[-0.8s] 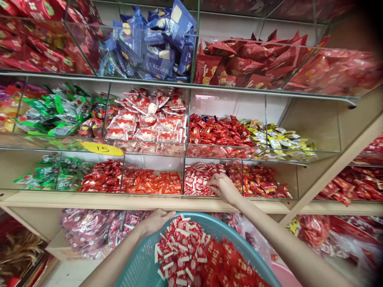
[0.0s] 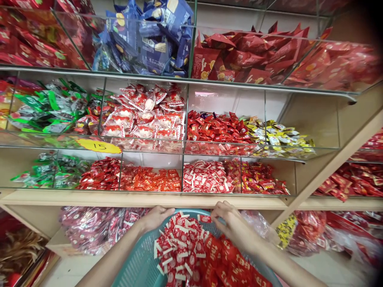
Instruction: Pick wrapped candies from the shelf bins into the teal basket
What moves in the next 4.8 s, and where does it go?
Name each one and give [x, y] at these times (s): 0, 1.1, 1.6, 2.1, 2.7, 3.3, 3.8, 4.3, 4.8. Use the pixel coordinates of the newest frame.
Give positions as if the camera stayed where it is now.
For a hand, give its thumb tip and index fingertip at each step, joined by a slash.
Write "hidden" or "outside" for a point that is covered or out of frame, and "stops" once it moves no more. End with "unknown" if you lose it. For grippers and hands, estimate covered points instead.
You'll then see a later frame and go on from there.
right hand: [214, 216]/[214, 224] [174, 253]/[177, 252] [211, 187]/[214, 193] [213, 184]/[217, 191] [214, 185]/[215, 192] [187, 237]/[190, 241] [183, 240]/[185, 241] [182, 239]/[184, 240] [201, 188]/[203, 191]

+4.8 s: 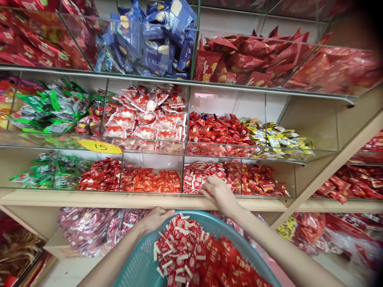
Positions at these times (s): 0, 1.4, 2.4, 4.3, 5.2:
right hand: [202, 189]/[204, 192] [202, 177]/[202, 179] [178, 229]/[180, 236] [218, 186]/[216, 187] [197, 207]/[199, 212]

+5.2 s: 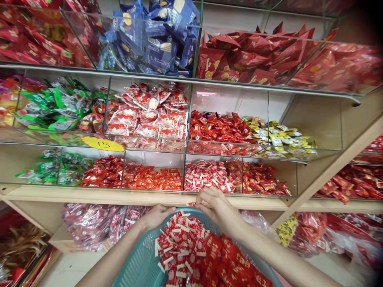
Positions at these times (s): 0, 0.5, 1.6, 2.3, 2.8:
red and white wrapped candy: [192, 204] [195, 212] hidden hidden hidden
right hand: [198, 204]/[200, 209] [201, 207]/[200, 211] [191, 209]/[190, 213] [212, 182]/[207, 181] [212, 187]/[208, 186]

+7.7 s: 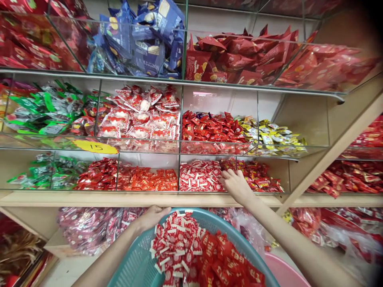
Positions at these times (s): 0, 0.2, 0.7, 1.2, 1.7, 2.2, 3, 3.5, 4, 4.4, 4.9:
right hand: [223, 182]/[224, 184] [224, 182]/[224, 184] [223, 186]/[226, 191] [196, 242]/[198, 248] [199, 244]/[199, 249] [196, 246]/[197, 252] [187, 247]/[193, 249] [189, 226]/[198, 230] [201, 173]/[200, 174] [204, 169]/[204, 171] [190, 228]/[191, 234]

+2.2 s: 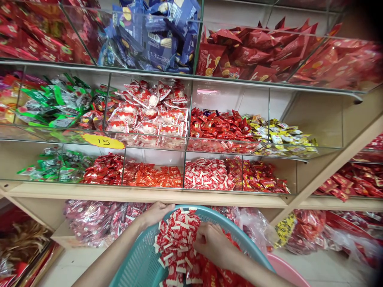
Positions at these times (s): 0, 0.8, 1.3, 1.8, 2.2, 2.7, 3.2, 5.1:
right hand: [200, 243]/[201, 249] [191, 243]/[197, 246] [194, 223]/[202, 227] [206, 171]/[205, 172] [209, 167]/[209, 169] [195, 225]/[195, 231] [200, 231]/[203, 239] [209, 193]/[208, 195]

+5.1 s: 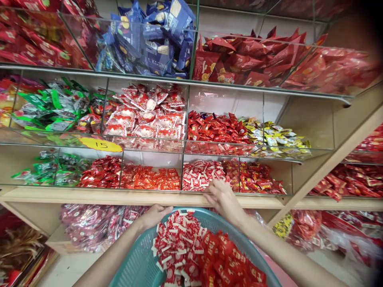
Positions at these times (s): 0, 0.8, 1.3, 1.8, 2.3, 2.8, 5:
right hand: [207, 195]/[206, 197] [201, 257]/[197, 267] [203, 244]/[200, 252] [201, 246]/[198, 256] [205, 218]/[208, 229] [224, 175]/[224, 178] [192, 243]/[193, 247]

